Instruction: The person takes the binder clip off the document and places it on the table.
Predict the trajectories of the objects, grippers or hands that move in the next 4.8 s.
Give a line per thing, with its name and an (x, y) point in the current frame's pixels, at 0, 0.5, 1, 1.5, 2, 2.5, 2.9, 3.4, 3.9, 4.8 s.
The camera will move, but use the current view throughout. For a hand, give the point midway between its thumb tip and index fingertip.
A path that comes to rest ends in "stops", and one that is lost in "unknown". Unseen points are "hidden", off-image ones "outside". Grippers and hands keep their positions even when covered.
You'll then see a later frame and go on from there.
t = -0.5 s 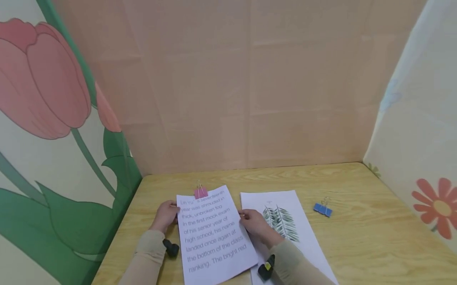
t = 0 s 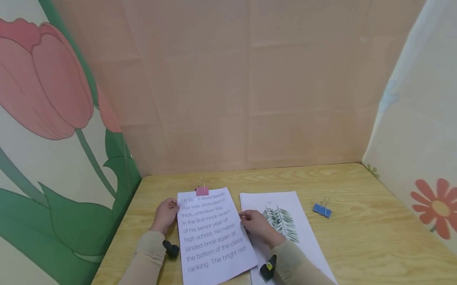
pink binder clip: (202, 191) (204, 187) (209, 186) (211, 186) (212, 190) (214, 194) (216, 195) (218, 187) (228, 190) (240, 196)
right hand: (249, 218) (244, 207) (234, 180) (222, 176) (217, 184) (220, 191) (222, 195) (229, 186) (241, 186) (253, 191)

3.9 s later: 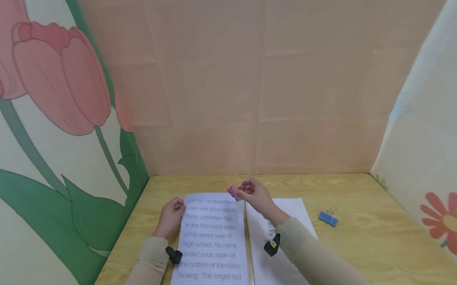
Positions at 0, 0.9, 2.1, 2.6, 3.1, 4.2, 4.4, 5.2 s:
pink binder clip: (234, 192) (246, 199) (262, 203) (268, 204) (274, 205) (286, 210) (287, 211) (294, 215)
right hand: (247, 189) (259, 195) (276, 198) (282, 200) (289, 201) (302, 205) (305, 206) (312, 210)

